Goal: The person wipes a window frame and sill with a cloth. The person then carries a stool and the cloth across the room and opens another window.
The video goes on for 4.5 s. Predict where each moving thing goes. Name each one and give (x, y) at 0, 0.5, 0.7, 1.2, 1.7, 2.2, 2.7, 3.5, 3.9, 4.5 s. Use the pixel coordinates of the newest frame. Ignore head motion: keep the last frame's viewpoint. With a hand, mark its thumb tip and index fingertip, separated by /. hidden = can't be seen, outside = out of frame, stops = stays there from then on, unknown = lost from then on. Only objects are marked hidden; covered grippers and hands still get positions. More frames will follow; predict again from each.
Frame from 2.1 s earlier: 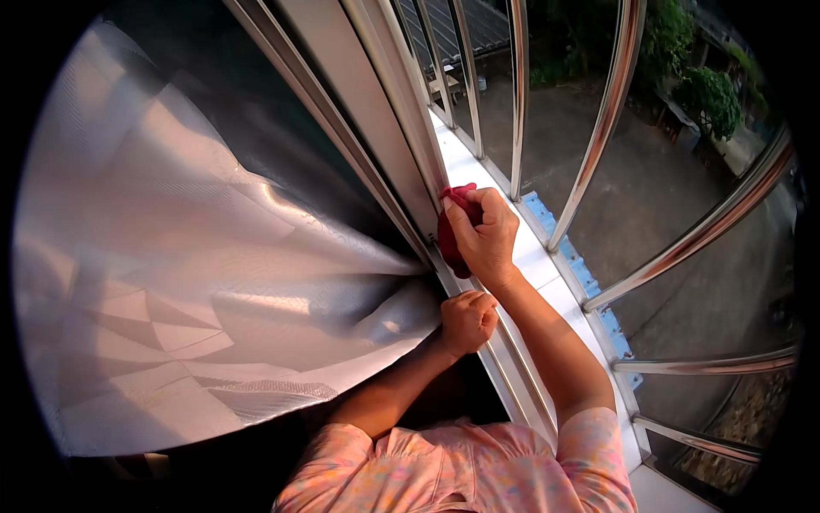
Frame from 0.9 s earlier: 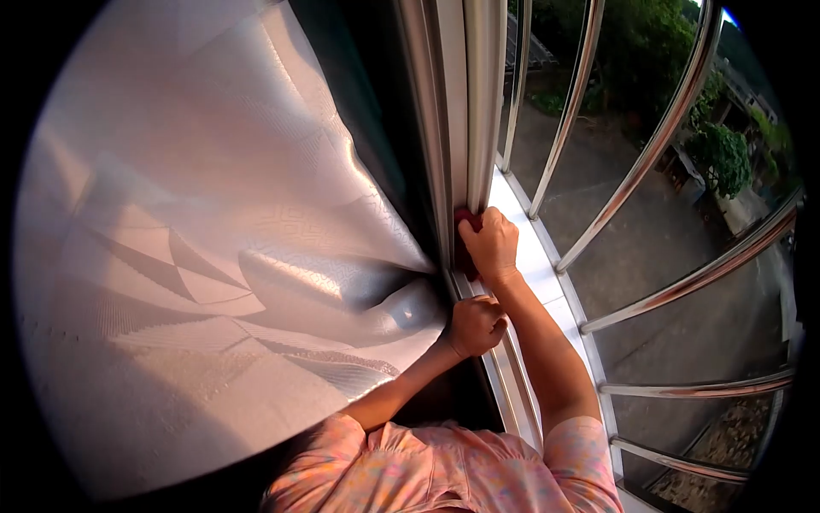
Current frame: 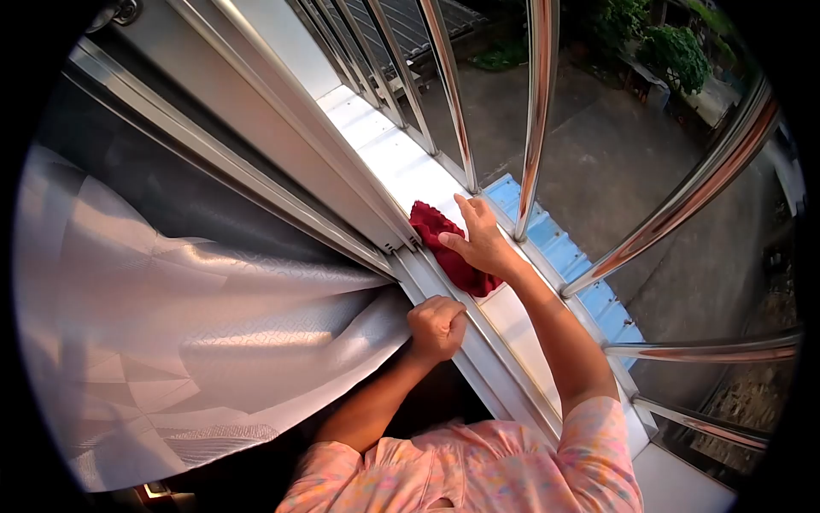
red cloth: (451, 249) (433, 227) (409, 190) (395, 143) (415, 145) (464, 225) (439, 169) (504, 267) (477, 196) (517, 318)
right hand: (442, 237)/(453, 198) (447, 257)/(440, 233) (415, 215)/(411, 196) (395, 155)/(393, 148) (410, 157)/(417, 145) (460, 257)/(465, 234) (426, 184)/(440, 168) (491, 296)/(503, 269) (475, 207)/(484, 194) (532, 360)/(534, 343)

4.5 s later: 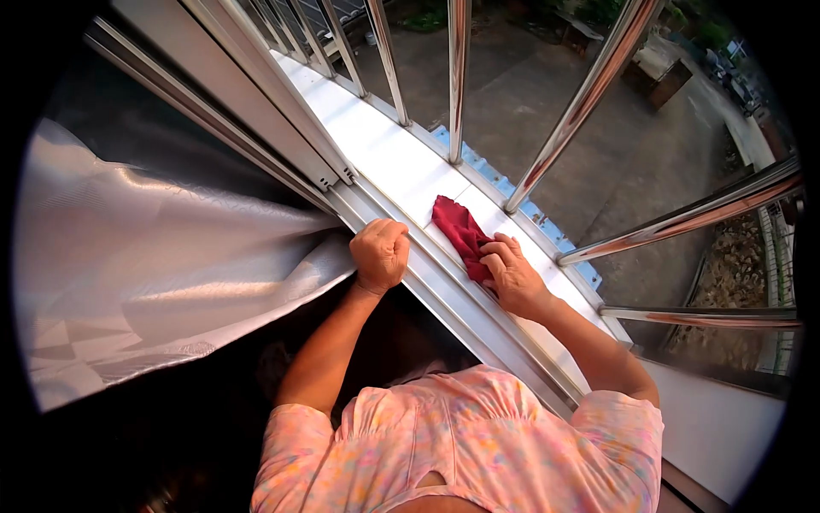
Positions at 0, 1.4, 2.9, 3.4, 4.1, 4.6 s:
red cloth: (464, 236) (521, 253) (494, 313) (420, 249) (542, 359) (557, 396)
left hand: (400, 232)/(405, 231) (359, 208)/(369, 202) (362, 215)/(368, 205) (364, 214)/(370, 206) stops
right hand: (488, 279)/(485, 258) (504, 264)/(506, 251) (493, 361)/(476, 351) (412, 253)/(401, 238) (543, 382)/(540, 369) (572, 423)/(589, 414)

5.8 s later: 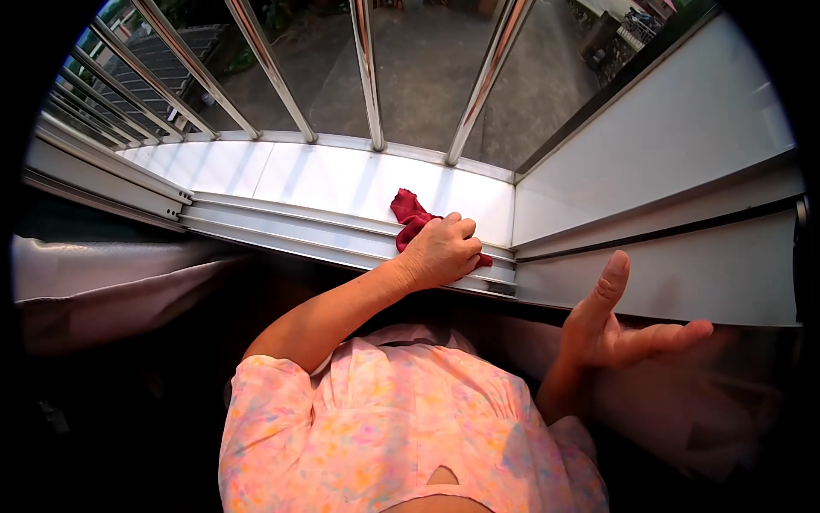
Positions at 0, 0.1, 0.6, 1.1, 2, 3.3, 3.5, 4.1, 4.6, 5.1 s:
red cloth: (420, 226) (435, 228) (421, 227) (461, 229) (413, 188) (421, 209) (438, 198) (409, 218) (414, 220) (419, 216)
left hand: (475, 258)/(468, 254) (489, 263)/(481, 258) (459, 261)/(461, 261) (499, 270)/(497, 266) (407, 189)/(411, 188) (465, 214)/(470, 214) (424, 169)/(432, 171) (404, 287)/(423, 281) (427, 301)/(442, 284) (459, 267)/(487, 262)
right hand: (617, 258)/(718, 317) (622, 257)/(719, 315) (631, 254)/(697, 256) (635, 258)/(676, 244) (641, 257)/(659, 235) (636, 258)/(656, 239) (636, 257)/(653, 240) (639, 257)/(660, 239) (636, 254)/(658, 237) (640, 262)/(653, 237)

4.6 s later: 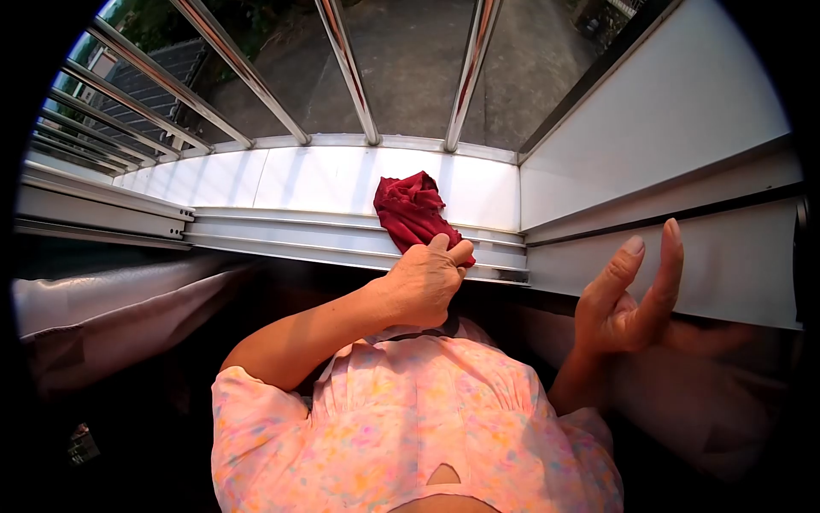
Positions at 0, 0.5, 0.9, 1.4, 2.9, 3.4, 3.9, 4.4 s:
red cloth: (415, 214) (419, 209) (422, 185) (418, 203) (387, 193) stops
left hand: (437, 295)/(451, 276) (466, 258)/(495, 250) (392, 198)/(428, 164) (442, 247)/(446, 217) (430, 230)/(435, 228) (458, 269)/(446, 235) (432, 259)/(412, 232) (461, 256)/(445, 246)

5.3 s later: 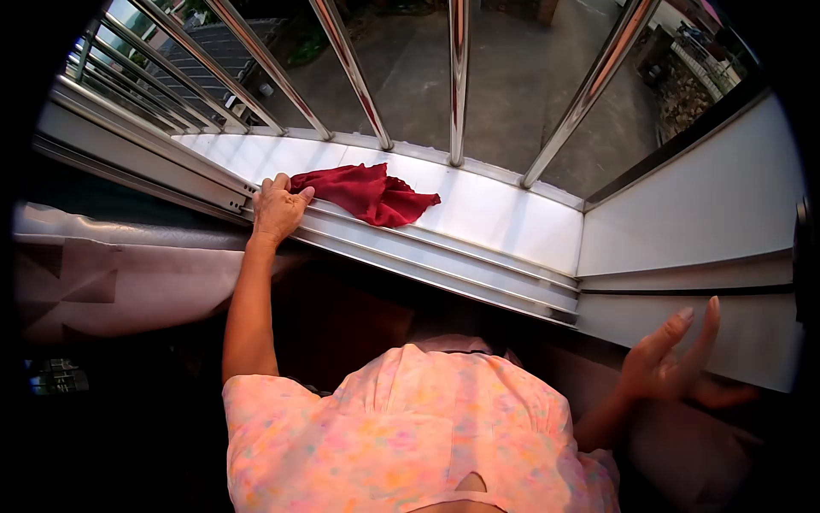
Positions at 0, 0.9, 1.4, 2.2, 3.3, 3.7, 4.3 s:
red cloth: (364, 195) (459, 221) (448, 211) (443, 206) (421, 197) (417, 197) (390, 120)
left hand: (315, 191)/(296, 200) (549, 285)/(532, 279) (538, 281)/(528, 278) (521, 274)/(505, 270) (440, 235)/(421, 223) (411, 215)/(413, 208) (364, 101)/(365, 100)

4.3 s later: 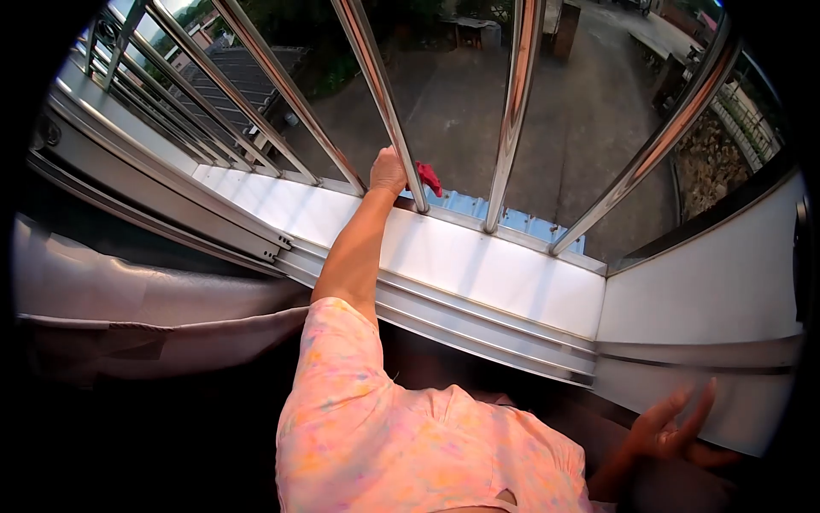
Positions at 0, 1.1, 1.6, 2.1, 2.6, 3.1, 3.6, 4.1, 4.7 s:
red cloth: (425, 180) (431, 231) (455, 233) (521, 240) (523, 251) (514, 287) (525, 291) (428, 266) (454, 269)
left hand: (400, 158)/(401, 157) (476, 232)/(480, 227) (477, 236)/(469, 216) (534, 254)/(535, 232) (517, 278)/(516, 273) (512, 351)/(515, 339) (536, 355)/(535, 348) (385, 287)/(382, 288) (469, 316)/(463, 314)

